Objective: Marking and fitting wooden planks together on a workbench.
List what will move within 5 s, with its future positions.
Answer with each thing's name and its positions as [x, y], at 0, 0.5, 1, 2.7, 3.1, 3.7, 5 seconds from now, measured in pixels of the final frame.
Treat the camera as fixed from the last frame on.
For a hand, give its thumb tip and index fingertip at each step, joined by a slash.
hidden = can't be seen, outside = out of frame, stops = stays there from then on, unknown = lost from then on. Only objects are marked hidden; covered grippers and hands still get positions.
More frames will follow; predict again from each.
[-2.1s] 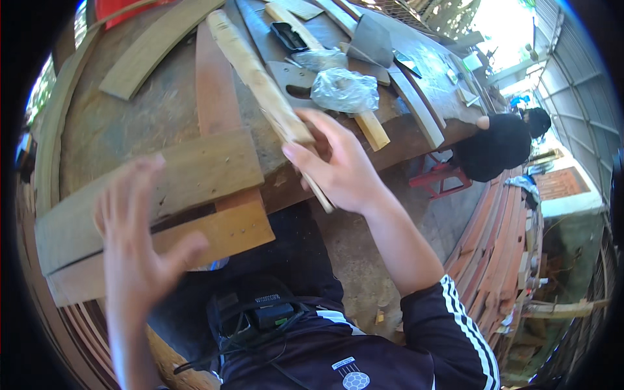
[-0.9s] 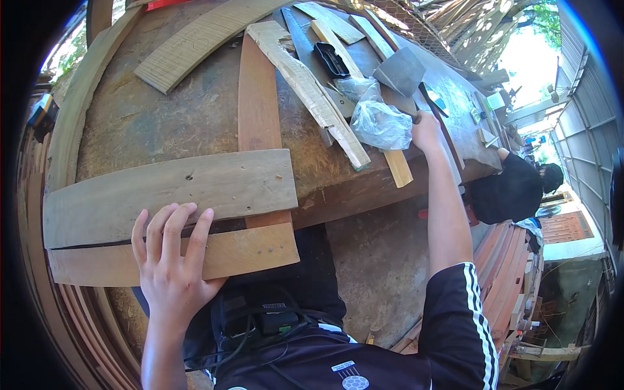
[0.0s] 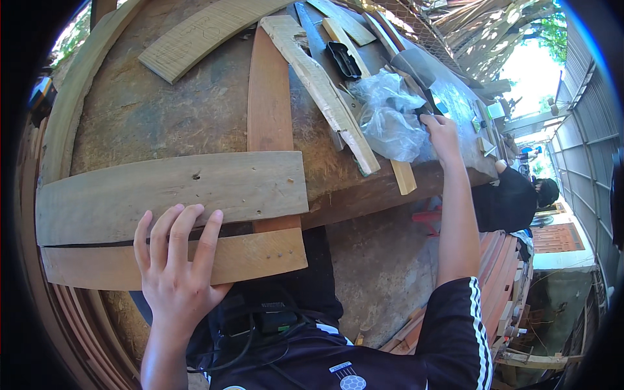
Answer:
large black-handled scissors: [421, 99] [427, 99] [483, 101] [339, 220] [351, 219] [349, 213] [442, 279]
left hand: [225, 267]/[211, 216] [223, 267]/[209, 216] [261, 286]/[218, 218] [141, 187]/[130, 174] [153, 184]/[128, 147] unknown
right hand: [422, 117]/[422, 126] [441, 117]/[430, 125] [510, 175]/[465, 156] [355, 251]/[359, 229] [378, 243]/[382, 228] [347, 252]/[348, 210] [371, 286]/[374, 270]

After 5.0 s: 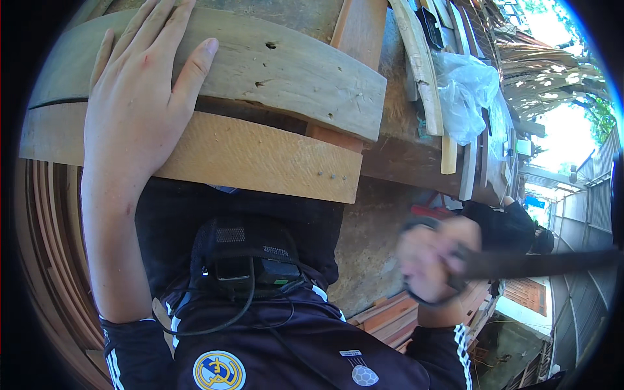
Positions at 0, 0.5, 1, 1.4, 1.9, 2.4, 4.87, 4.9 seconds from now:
large black-handled scissors: [478, 263] [425, 187] [444, 193] [485, 250] [325, 170] [318, 170] [426, 78] [432, 76]
wide grey-brown plank: [219, 58] [219, 58] [219, 58] [219, 58] [219, 58] [286, 76] [111, 34] [111, 34]
right hand: [403, 249]/[413, 233] [395, 239]/[401, 229] [384, 245]/[390, 235] [402, 237]/[412, 230] [303, 198]/[314, 193] [295, 187]/[306, 177] [424, 91]/[432, 76] [431, 91]/[439, 77]

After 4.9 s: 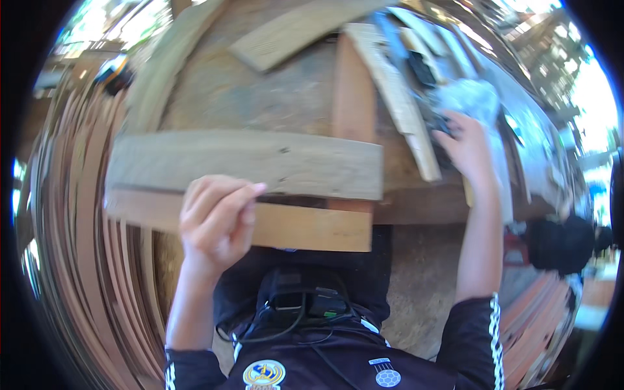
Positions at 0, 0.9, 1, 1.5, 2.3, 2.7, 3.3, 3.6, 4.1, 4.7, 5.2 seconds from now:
rough pale wooden club: [398, 97] [398, 97] [398, 97] [398, 97] [398, 97] [398, 97] [398, 97] [390, 85] [390, 99] [449, 136] [444, 133]
wide grey-brown plank: [246, 162] [246, 162] [246, 162] [246, 162] [246, 162] [246, 162] [246, 162] [246, 162] [246, 162] [242, 155] [261, 120]
wooden frame with orange-brown cross plank: [255, 224] [255, 224] [255, 224] [255, 224] [255, 224] [255, 224] [255, 224] [255, 224] [255, 224] [231, 210] [257, 166]
left hand: [245, 196]/[254, 184] [166, 355]/[132, 369] [166, 357]/[131, 379] [143, 366]/[131, 372] [136, 292]/[120, 289] [205, 223]/[203, 219] [214, 227]/[209, 225] [210, 231]/[205, 223] [188, 249]/[183, 244] [299, 246]/[287, 181] [331, 193]/[319, 125]
right hand: [436, 132]/[442, 115] [418, 140]/[415, 111] [421, 138]/[417, 112] [437, 129]/[430, 112] [450, 126]/[458, 114] [461, 132]/[471, 121] [454, 141]/[465, 127] [436, 151]/[438, 142] [419, 186]/[436, 162] [391, 215]/[400, 188] [396, 185]/[402, 165]

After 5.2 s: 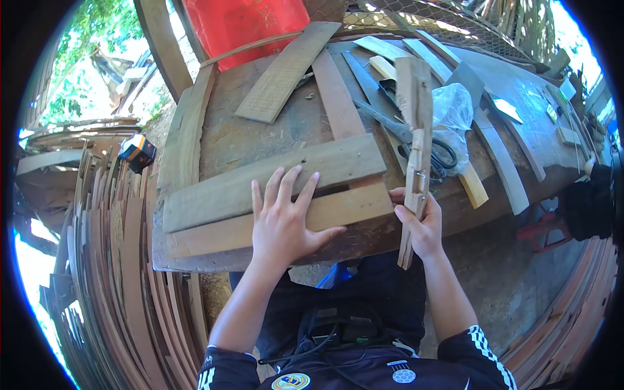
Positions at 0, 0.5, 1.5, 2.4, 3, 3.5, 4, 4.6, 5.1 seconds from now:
rough pale wooden club: [418, 151] [406, 145] [417, 158] [367, 154] [371, 168] [377, 171] [396, 128] [374, 173] [385, 172]
wide grey-brown plank: [273, 180] [256, 174] [279, 174] [275, 174] [275, 175] [272, 177] [272, 176] stops
wooden frame with orange-brown cross plank: [278, 220] [264, 214] [271, 216] stops
left hand: [339, 231]/[314, 177] [339, 213]/[311, 161] [322, 168]/[318, 161] stops
right hand: [395, 210]/[399, 190] [393, 198]/[398, 183] [400, 228]/[417, 192] [390, 185]/[389, 133] [394, 186]/[389, 139] [396, 199]/[397, 153] [413, 160]/[420, 105] [385, 186]/[391, 140] [412, 187]/[416, 143]

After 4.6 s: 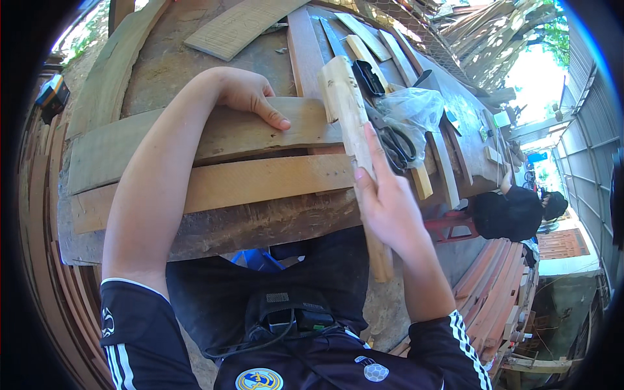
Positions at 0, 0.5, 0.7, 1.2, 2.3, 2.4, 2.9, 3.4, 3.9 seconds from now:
rough pale wooden club: [357, 151] [365, 152] [367, 146] [420, 148] [369, 131] [361, 123] [376, 128] stops
wide grey-brown plank: [222, 135] [224, 132] [219, 136] [219, 135] [233, 138] [225, 140] [206, 129] [193, 139] [193, 139]
left hand: [287, 134]/[269, 125] [290, 134]/[270, 125] [284, 135]/[266, 126] [283, 133]/[265, 124] [306, 127]/[277, 101] [312, 123]/[293, 93] [318, 126]/[317, 121] [327, 125]/[319, 126] [324, 123]/[317, 120]
right hand: [366, 167]/[379, 122] [393, 173]/[401, 132] [370, 166]/[380, 122] [409, 182]/[412, 175] [368, 158]/[377, 133] [364, 155]/[376, 125] [355, 64]/[350, 60] [344, 42]/[343, 41] [346, 32]/[346, 28]

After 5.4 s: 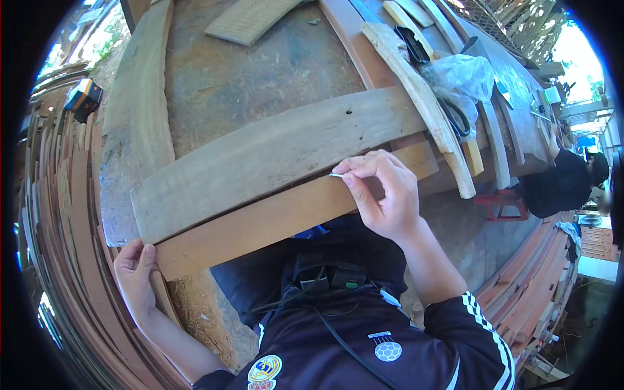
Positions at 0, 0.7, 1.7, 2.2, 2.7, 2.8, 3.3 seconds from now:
wide grey-brown plank: [283, 148] [276, 157] [219, 172] [217, 169] [222, 171] [215, 175] [215, 175]
small metal nail: [336, 175] [338, 176] [358, 173] [359, 172] [147, 204] [140, 182] hidden
left hand: [150, 244]/[150, 237] [148, 244]/[143, 229] [168, 245]/[150, 226] [169, 244]/[152, 225] [163, 239]/[153, 226] [150, 240]/[145, 222] [175, 210]/[154, 191]
right hand: [347, 175]/[356, 176] [349, 173]/[358, 178] [370, 173]/[374, 174] [371, 171]/[374, 172] [169, 187]/[157, 183] [157, 170]/[145, 169] [164, 195]/[160, 190]

